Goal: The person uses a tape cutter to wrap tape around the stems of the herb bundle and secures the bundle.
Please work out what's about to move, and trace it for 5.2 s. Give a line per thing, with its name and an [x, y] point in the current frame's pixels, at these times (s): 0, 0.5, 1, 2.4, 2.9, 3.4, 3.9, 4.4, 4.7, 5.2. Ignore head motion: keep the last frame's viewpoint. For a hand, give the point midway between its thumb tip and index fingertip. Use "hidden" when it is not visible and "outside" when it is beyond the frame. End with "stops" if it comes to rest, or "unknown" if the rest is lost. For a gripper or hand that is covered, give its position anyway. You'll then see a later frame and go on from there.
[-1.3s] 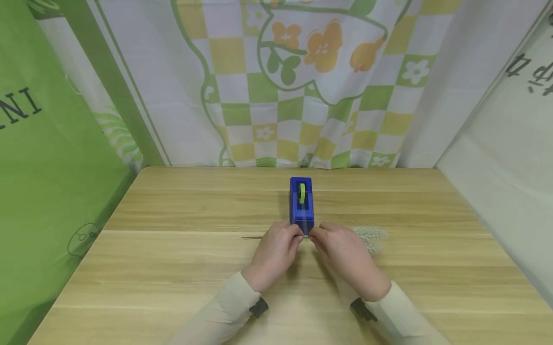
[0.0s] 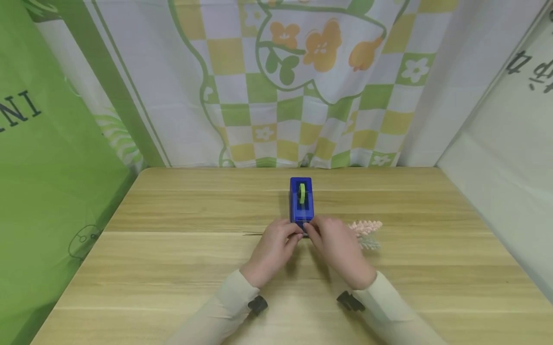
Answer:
pink and green herb bundle: [360, 233] [358, 232] [356, 230] [355, 225] [355, 223] [354, 222] [353, 220] [355, 223] [361, 224] [367, 232]
left hand: [307, 235] [307, 235] [305, 226] [304, 216] [305, 216] [304, 216] [304, 216] [301, 213] [304, 228] [308, 238]

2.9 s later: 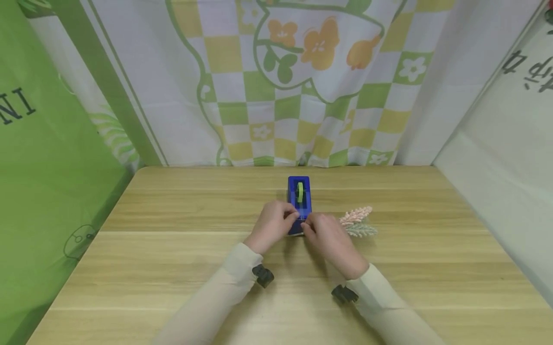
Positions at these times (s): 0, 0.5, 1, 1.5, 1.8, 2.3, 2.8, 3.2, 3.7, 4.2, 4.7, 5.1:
pink and green herb bundle: [353, 221] [352, 220] [351, 219] [353, 221] [359, 222] [364, 231] [368, 232] [368, 231] [369, 238] [371, 240] [368, 234] [369, 234]
left hand: [303, 215] [302, 215] [302, 215] [299, 212] [302, 227] [306, 237] stops

